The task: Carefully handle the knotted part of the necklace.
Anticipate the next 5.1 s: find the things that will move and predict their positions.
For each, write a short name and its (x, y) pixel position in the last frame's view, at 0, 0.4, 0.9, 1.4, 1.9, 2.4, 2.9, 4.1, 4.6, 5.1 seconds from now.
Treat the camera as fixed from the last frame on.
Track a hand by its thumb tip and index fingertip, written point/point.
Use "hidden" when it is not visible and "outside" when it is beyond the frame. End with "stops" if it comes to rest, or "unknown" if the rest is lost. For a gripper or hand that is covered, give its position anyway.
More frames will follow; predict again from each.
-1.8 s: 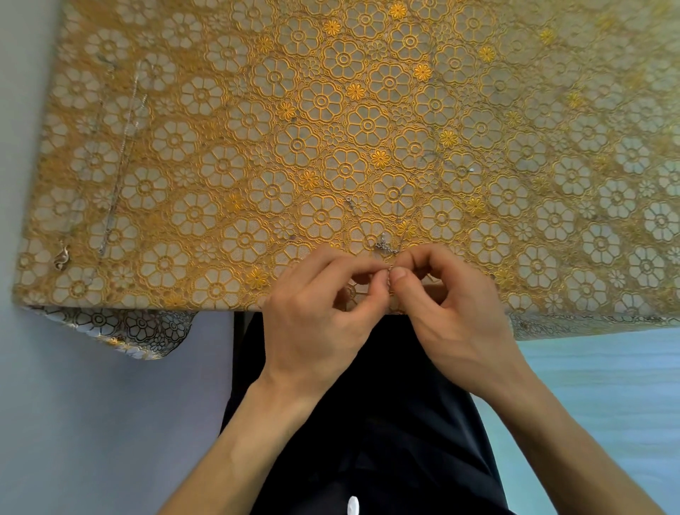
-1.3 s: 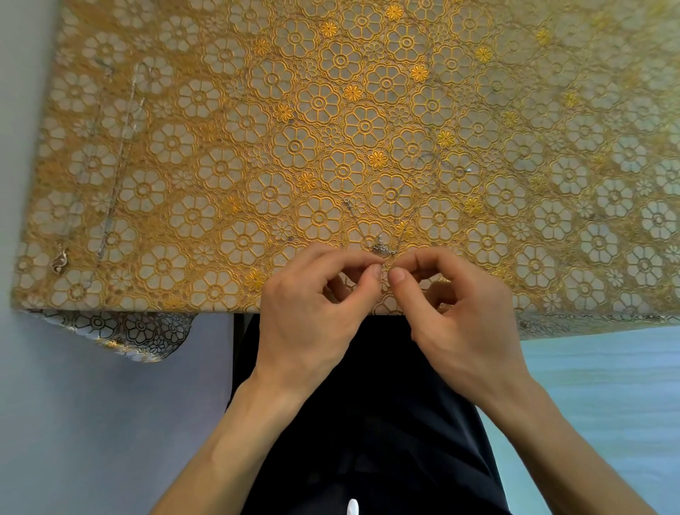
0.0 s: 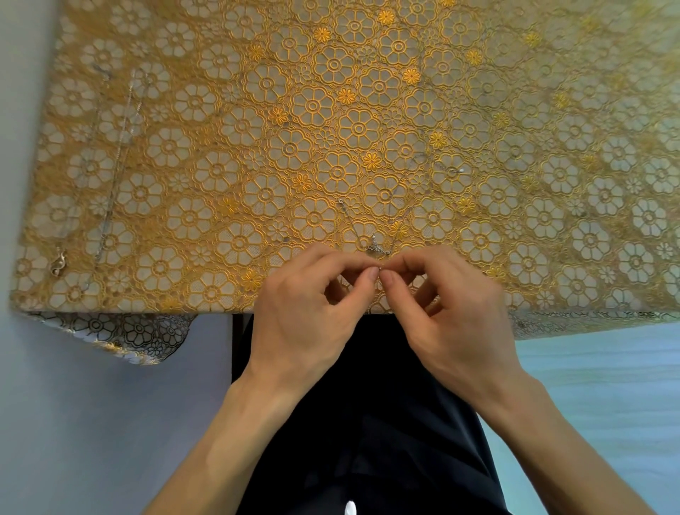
knotted thin silver necklace: (375, 251) (375, 251) (376, 252) (377, 254) (375, 255) (376, 267) stops
left hand: (373, 268)/(378, 261) (377, 269)/(379, 262) (375, 265)/(375, 264) (375, 265)/(375, 262) (357, 257)/(361, 253) (379, 281)/(378, 272) (380, 281)/(377, 275) stops
right hand: (387, 271)/(389, 269) (388, 271)/(389, 266) (385, 270)/(384, 276) (383, 266)/(384, 271) (392, 261)/(393, 270) (390, 279)/(392, 276) (391, 281)/(393, 275) (383, 279)/(384, 282) (385, 279)/(386, 277) (388, 284)/(389, 282)

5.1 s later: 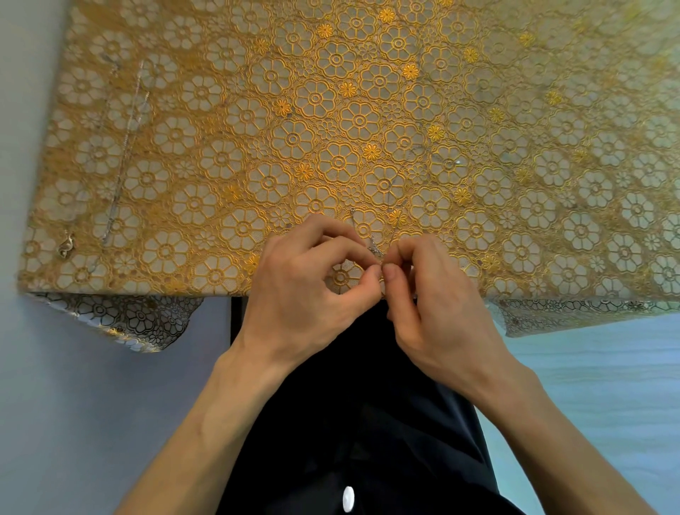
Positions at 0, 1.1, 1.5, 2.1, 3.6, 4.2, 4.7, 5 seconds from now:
knotted thin silver necklace: (376, 253) (377, 256) (379, 256) (379, 256) (380, 258) (375, 264) (369, 275) (370, 276)
left hand: (378, 264)/(376, 262) (375, 266)/(372, 266) (378, 268)/(373, 267) (375, 267)/(374, 266) (379, 265)/(378, 266) (359, 274)/(358, 284) (355, 299)/(362, 307) (356, 301)/(362, 306)
right hand: (387, 267)/(387, 266) (383, 270)/(385, 271) (388, 271)/(387, 270) (384, 268)/(384, 270) (386, 267)/(387, 269) (388, 273)/(389, 271) (371, 303)/(370, 307) (369, 303)/(369, 305)

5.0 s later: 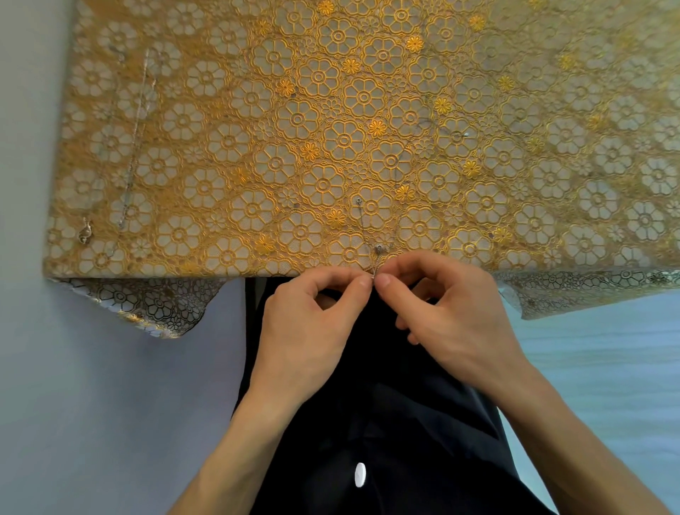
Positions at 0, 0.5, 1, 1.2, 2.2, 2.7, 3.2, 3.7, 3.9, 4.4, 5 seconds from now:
left hand: (366, 276)/(372, 281) (372, 278)/(373, 281) (386, 277)/(383, 274) (385, 274)/(380, 276) (370, 265)/(370, 268) (371, 281)/(371, 281) (370, 296)/(372, 294) (376, 298)/(378, 294) (378, 297)/(378, 295) (374, 299)/(377, 302) (384, 297)/(383, 297)
right hand: (379, 278)/(379, 279) (382, 277)/(384, 276) (388, 271)/(387, 273) (388, 269)/(389, 276) (390, 263)/(390, 274) (379, 283)/(377, 291) (383, 294)/(381, 306) (383, 294)/(383, 303) (383, 295)/(385, 305) (385, 299)/(387, 305) (388, 297)/(391, 305)

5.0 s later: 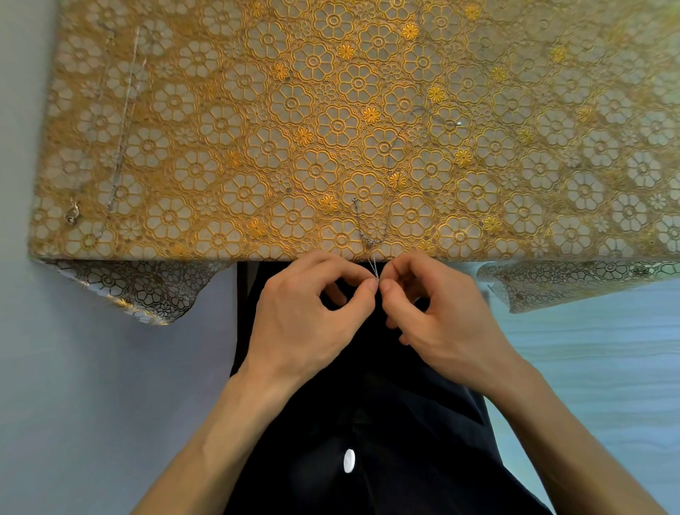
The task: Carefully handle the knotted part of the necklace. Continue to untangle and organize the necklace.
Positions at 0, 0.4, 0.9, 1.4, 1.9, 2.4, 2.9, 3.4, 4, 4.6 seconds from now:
knotted thin silver necklace: (372, 244) (373, 245) (372, 245) (372, 244) (372, 244) (375, 251) (377, 252) (381, 259) stops

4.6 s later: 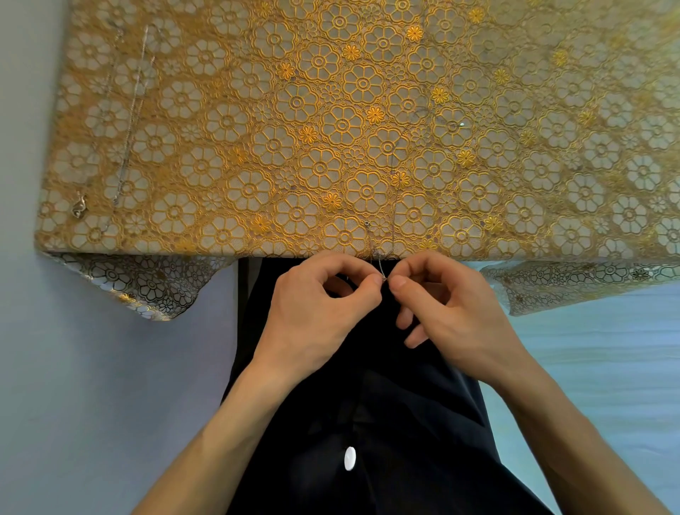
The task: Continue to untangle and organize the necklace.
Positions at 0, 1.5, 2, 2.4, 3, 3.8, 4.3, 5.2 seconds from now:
knotted thin silver necklace: (382, 258) (385, 260) (384, 262) (390, 239) (396, 129) (402, 173) (396, 186) (403, 186)
left hand: (379, 278)/(380, 284) (384, 282)/(387, 286) (390, 278)/(390, 281) (396, 250)/(398, 251) (395, 119)/(394, 123) (399, 179)/(401, 174) (392, 186)/(392, 197) (402, 187)/(400, 188)
right hand: (391, 281)/(390, 287) (388, 281)/(391, 292) (392, 278)/(394, 291) (398, 253)/(398, 264) (400, 142)/(396, 145) (404, 179)/(402, 189) (404, 194)/(401, 197) (404, 196)/(404, 201)

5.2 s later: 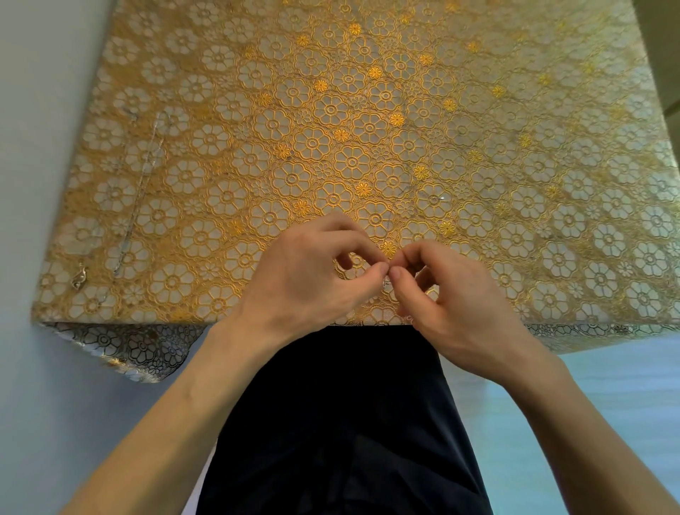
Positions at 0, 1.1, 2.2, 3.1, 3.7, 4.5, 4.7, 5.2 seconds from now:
knotted thin silver necklace: (389, 263) (383, 261) (369, 302) (348, 307) (348, 311) (347, 317) (353, 328) (352, 325)
left hand: (388, 266)/(386, 265) (382, 259)/(374, 262) (356, 313)/(358, 321) (350, 320)/(352, 330) (347, 341)/(352, 346) (357, 349)/(358, 357) (357, 341)/(358, 346) (358, 338)/(362, 345)
right hand: (390, 271)/(391, 276) (381, 261)/(388, 271) (375, 318)/(367, 325) (356, 326)/(351, 329) (358, 344)/(350, 347) (362, 344)/(361, 353) (365, 338)/(360, 349) (362, 342)/(350, 344)

